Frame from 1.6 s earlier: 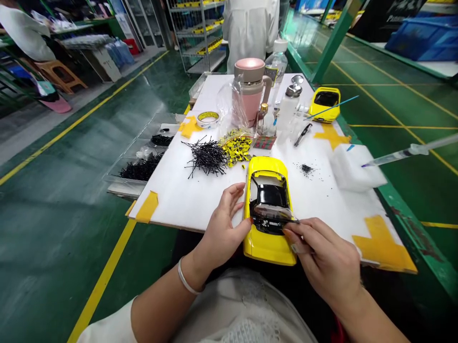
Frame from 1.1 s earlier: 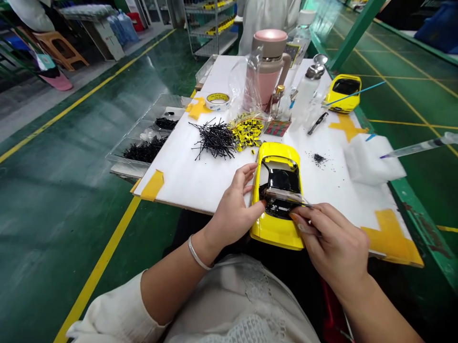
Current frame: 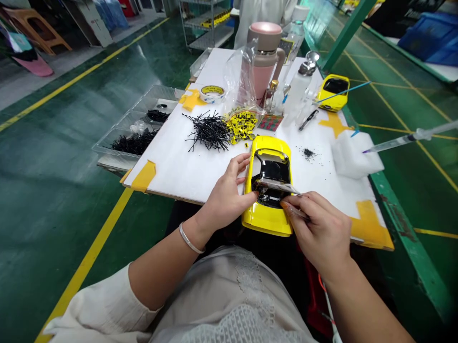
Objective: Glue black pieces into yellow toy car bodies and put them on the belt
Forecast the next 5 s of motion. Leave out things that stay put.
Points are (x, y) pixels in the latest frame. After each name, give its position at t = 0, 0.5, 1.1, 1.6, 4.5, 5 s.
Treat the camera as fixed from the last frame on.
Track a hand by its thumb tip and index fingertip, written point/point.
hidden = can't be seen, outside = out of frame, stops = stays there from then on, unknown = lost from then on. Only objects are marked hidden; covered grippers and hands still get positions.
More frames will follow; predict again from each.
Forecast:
yellow toy car body: hidden (447, 190) (447, 190) (447, 190) hidden (439, 288)
metal tweezers: (295, 202) (301, 203) (297, 213) (300, 211) hidden hidden
left hand: (260, 194)/(253, 157) (256, 195)/(255, 157) (257, 196)/(255, 158) (259, 195)/(256, 159) (268, 194)/(273, 187) (325, 319)/(360, 227)
right hand: (287, 204)/(281, 205) (283, 204)/(282, 207) (294, 215)/(283, 206) (302, 213)/(285, 207) unknown

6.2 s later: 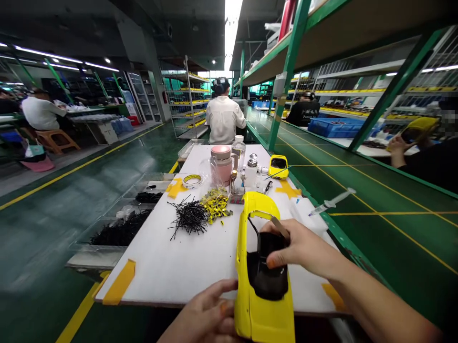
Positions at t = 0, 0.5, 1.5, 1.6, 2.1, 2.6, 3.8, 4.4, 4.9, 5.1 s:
yellow toy car body: (263, 267) (254, 262) (254, 261) (256, 262) (255, 258) stops
metal tweezers: (281, 230) (305, 221) (345, 207) (343, 206) (382, 210) (350, 277) (314, 293) (346, 288) (348, 285) (340, 279)
glue syringe: (332, 202) (332, 202) (333, 200) (332, 202) (371, 205) (330, 276) (306, 290) (333, 287) (338, 286) (331, 279)
left hand: (236, 298)/(248, 288) (225, 272)/(227, 271) (255, 267)/(282, 261) (257, 269)/(285, 265) (258, 251)/(261, 234) (237, 222)/(236, 225) (234, 226)/(236, 229) stops
right hand: (264, 268)/(264, 251) (251, 252)/(244, 236) (324, 200)/(321, 199) (323, 198)/(318, 199) (409, 191)/(360, 208) (383, 282)/(337, 305) (329, 289)/(302, 311) (370, 283)/(336, 309) (369, 278)/(340, 306) (354, 271)/(332, 301)

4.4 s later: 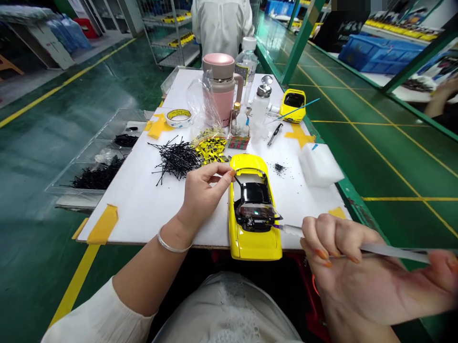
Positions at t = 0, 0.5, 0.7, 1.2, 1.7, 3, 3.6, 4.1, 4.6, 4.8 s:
metal tweezers: (394, 252) (392, 247) (387, 242) (441, 225) (369, 198) outside outside (327, 178) (331, 180) (320, 180)
glue syringe: (361, 245) (364, 242) (361, 237) (399, 222) (339, 199) outside (389, 154) stops
left hand: (234, 173)/(236, 177) (233, 172)/(235, 176) (233, 173)/(234, 176) (232, 172)/(232, 176) (231, 172)/(231, 174) (231, 172)/(231, 174) (228, 171)/(229, 173) (212, 175)/(215, 171) (212, 170)/(214, 175) (198, 174)/(203, 180)
right hand: (457, 256)/(361, 268) (451, 247)/(363, 262) (435, 239)/(357, 259) outside/(391, 248) (417, 189)/(354, 211) outside/(452, 169) outside (299, 176)/(299, 175) (304, 177)/(301, 178) (299, 178)/(295, 178)

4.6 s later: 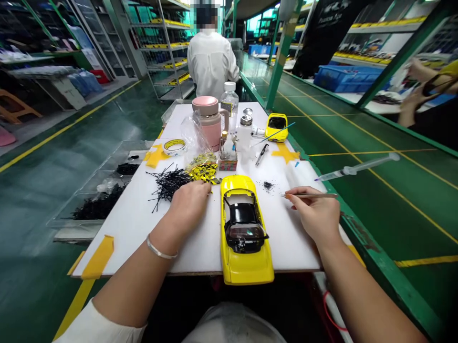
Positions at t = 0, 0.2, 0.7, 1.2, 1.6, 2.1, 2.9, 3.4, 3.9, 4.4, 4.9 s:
metal tweezers: (313, 195) (304, 196) (300, 195) (298, 196) (298, 197) (297, 195) (287, 201) (275, 200) (271, 202) (283, 221) (272, 237)
left hand: (205, 193)/(207, 197) (191, 199)/(197, 203) (197, 187)/(200, 188) (194, 188)/(192, 182) (198, 190)/(198, 185) stops
right hand: (289, 193)/(288, 195) (285, 195)/(282, 195) (282, 195)/(279, 194) (282, 196)/(278, 194) (282, 195)/(277, 195) (282, 195)/(277, 195) (275, 217)/(270, 219) (269, 214)/(263, 218) (267, 214)/(262, 219) (285, 230)/(266, 214) (277, 244)/(259, 219)

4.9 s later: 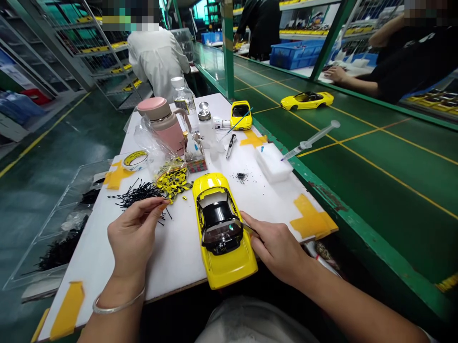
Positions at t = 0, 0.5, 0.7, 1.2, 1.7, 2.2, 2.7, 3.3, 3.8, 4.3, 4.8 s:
metal tweezers: (250, 229) (252, 230) (296, 212) (270, 281) (264, 252) (249, 247) (248, 244) (246, 244) (244, 244) (242, 245) (255, 236)
thin black plastic piece: (165, 202) (163, 203) (152, 201) (226, 285) (242, 246) (226, 247) (223, 246) (222, 245) (222, 246) (221, 248) hidden
left hand: (165, 204)/(163, 198) (164, 204)/(160, 198) (151, 202)/(145, 196) (214, 281)/(202, 286) (190, 264)/(176, 251) (204, 248)/(186, 221) (212, 246)/(192, 214) (211, 246)/(190, 215) (212, 248)/(196, 212) stops
right hand: (256, 234)/(236, 214) (257, 236)/(236, 217) (278, 215)/(267, 208) (238, 286)/(235, 289) (251, 245)/(243, 250) (243, 242)/(236, 245) (246, 240)/(237, 244) (244, 239)/(239, 244) (242, 239)/(240, 245) (241, 240)/(238, 244) (255, 238)/(243, 236)

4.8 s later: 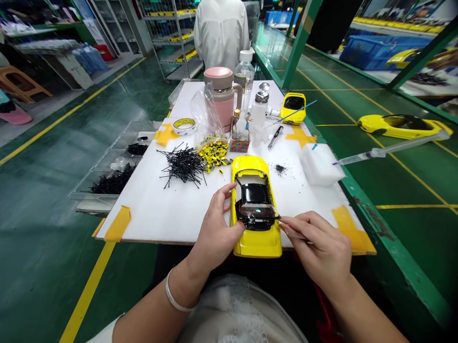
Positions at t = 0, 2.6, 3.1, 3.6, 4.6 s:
yellow toy car body: (404, 127) (408, 143) (372, 155) (279, 188) (250, 202)
metal tweezers: (290, 224) hidden hidden (357, 200) (304, 198)
right hand: (288, 226)/(278, 220) (389, 146)/(396, 146) unknown

